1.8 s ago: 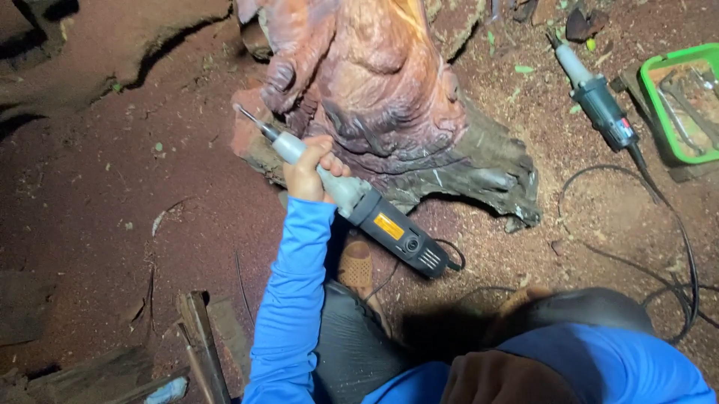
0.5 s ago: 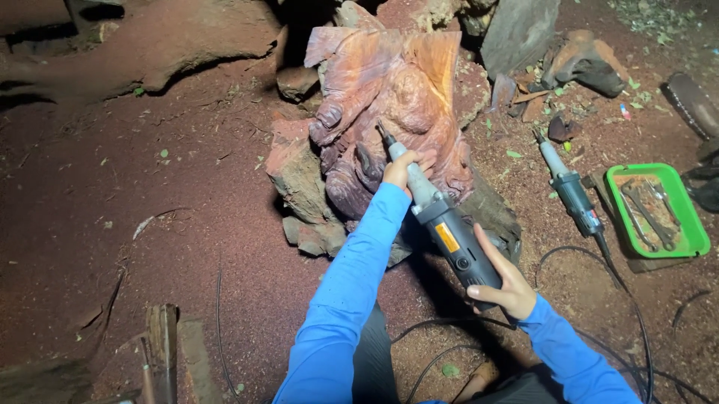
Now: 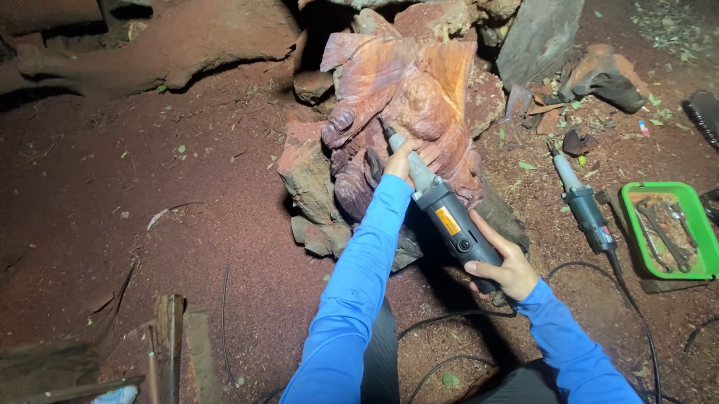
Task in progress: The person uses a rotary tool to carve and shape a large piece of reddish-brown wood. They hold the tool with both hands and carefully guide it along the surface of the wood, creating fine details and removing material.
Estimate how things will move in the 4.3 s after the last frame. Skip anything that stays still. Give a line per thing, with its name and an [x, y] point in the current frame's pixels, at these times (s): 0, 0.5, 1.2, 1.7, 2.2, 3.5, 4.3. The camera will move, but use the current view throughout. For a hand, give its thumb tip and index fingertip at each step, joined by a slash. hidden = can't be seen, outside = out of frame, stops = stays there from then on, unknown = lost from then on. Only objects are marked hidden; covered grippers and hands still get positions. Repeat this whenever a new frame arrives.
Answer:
black and gray rotary grinder with orange label: [438, 203] [444, 203] [447, 199] [448, 196] [443, 199] [450, 188] [449, 191]
left hand: [425, 140]/[426, 145] [425, 141]/[427, 145] [411, 143]/[413, 144] [411, 145]/[416, 144] [411, 147]/[411, 147] [409, 143]/[415, 143] [409, 144]/[417, 142]
right hand: [466, 270]/[471, 215] [474, 267]/[473, 210] [492, 258]/[482, 199] [496, 248]/[483, 196] [486, 255]/[477, 202] [502, 238]/[484, 183] [499, 242]/[482, 186]

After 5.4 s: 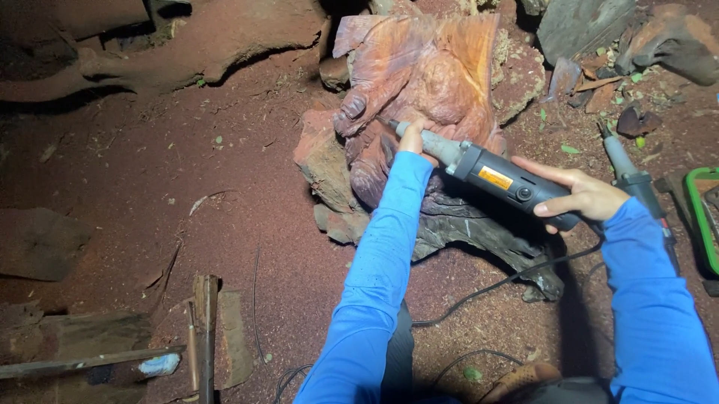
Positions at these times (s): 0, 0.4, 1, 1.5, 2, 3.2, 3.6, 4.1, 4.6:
right hand: [537, 213]/[514, 159] [531, 221]/[513, 165] [522, 222]/[508, 166] [518, 224]/[506, 168] [518, 228]/[507, 172] [526, 225]/[511, 166] [527, 226]/[513, 167] [534, 214]/[510, 156] [522, 220]/[508, 162]

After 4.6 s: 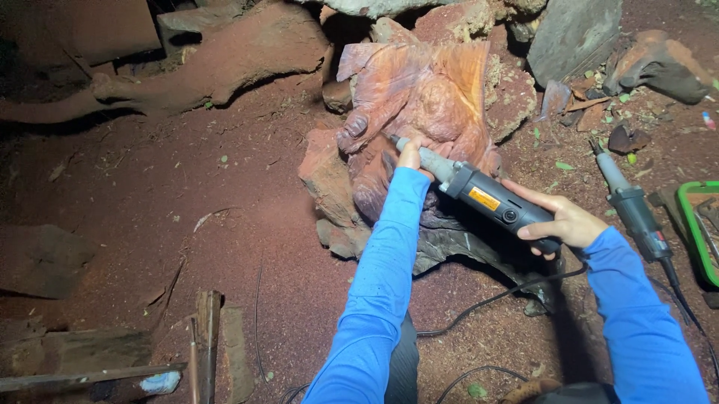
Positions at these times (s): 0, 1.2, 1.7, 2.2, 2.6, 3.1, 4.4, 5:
black and gray rotary grinder with orange label: [471, 186] [380, 249] [386, 245] [386, 241] [385, 239] [389, 236] [399, 234] [400, 230]
left hand: [430, 142]/[435, 143] [400, 186]/[403, 184] [401, 187]/[402, 186] [399, 183]/[400, 181] [394, 179]/[408, 173] [390, 178]/[406, 170] [392, 173]/[387, 180] [392, 171]/[386, 177]
right hand: [520, 237]/[504, 180] [360, 311]/[368, 301] [372, 305]/[377, 299] [373, 300]/[378, 289] [376, 302]/[399, 252] [390, 301]/[410, 246] [403, 294]/[418, 238] [410, 292]/[423, 235]

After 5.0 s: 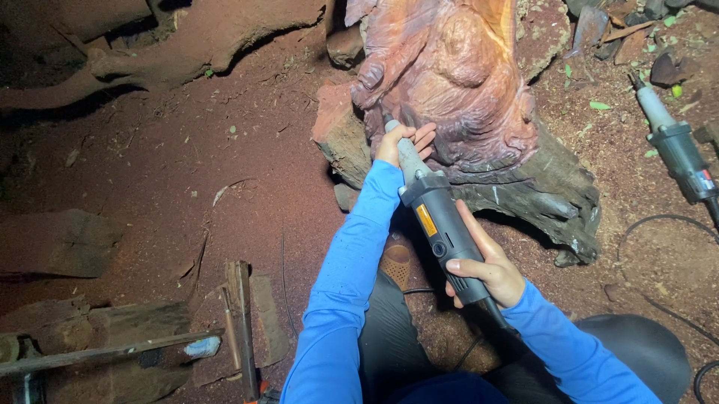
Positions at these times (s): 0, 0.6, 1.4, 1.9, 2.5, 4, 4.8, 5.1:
black and gray rotary grinder with orange label: [429, 199] [434, 198] [431, 200] [431, 197] [439, 198] [432, 199] [339, 229] [387, 216]
left hand: [414, 131]/[408, 138] [421, 126]/[427, 126] [418, 129]/[421, 128] [419, 129]/[417, 136] [423, 126]/[421, 128] [418, 133]/[425, 126] [309, 166]/[313, 165] [393, 148]/[395, 148]
right hand: [449, 269]/[458, 204] [450, 272]/[463, 204] [448, 273]/[462, 204] [449, 264]/[460, 197] [459, 268]/[470, 200] [450, 272]/[465, 207] [362, 297]/[352, 255] [379, 280]/[389, 262]

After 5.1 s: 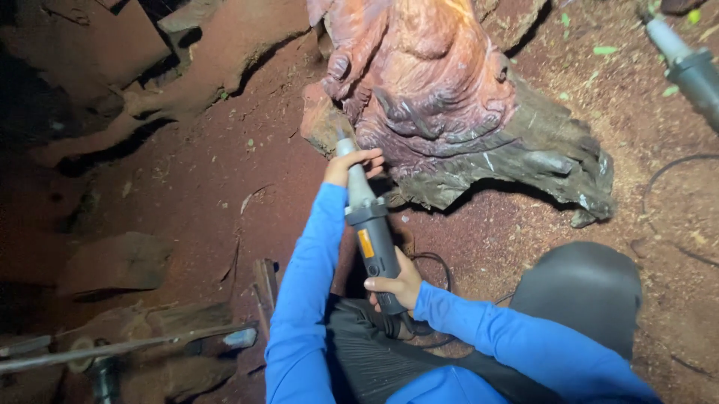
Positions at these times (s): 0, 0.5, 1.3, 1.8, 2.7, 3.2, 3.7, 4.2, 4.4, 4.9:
black and gray rotary grinder with orange label: [368, 221] [397, 199] [398, 202] [400, 202] [401, 198] stops
left hand: [370, 154]/[374, 153] [414, 133]/[417, 134] [410, 137]/[415, 132] [409, 138]/[417, 132] [415, 132]/[416, 134] stops
right hand: [360, 283]/[372, 265] [379, 265]/[388, 254] [385, 267]/[394, 250] [385, 265]/[398, 249] [386, 260]/[398, 245] stops

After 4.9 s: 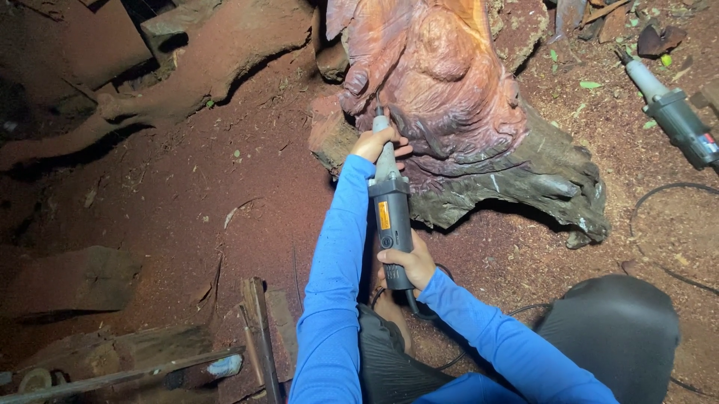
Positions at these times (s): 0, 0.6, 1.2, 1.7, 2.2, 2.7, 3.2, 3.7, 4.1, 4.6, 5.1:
black and gray rotary grinder with orange label: [390, 196] [388, 201] [367, 230] [327, 228] [305, 233] [319, 229] [328, 220] [345, 232] [368, 239] [371, 226] [376, 216]
left hand: [400, 138]/[401, 138] [401, 142]/[400, 138] [360, 161]/[359, 152] [296, 163]/[295, 157] [272, 169]/[272, 161] [290, 169]/[291, 162] [304, 162]/[304, 155] [322, 164]/[325, 158] [360, 166]/[360, 164] [377, 156]/[385, 153] [382, 150]/[380, 151]
right hand: [376, 257]/[387, 242] [373, 258]/[385, 242] [378, 285]/[378, 247] unknown

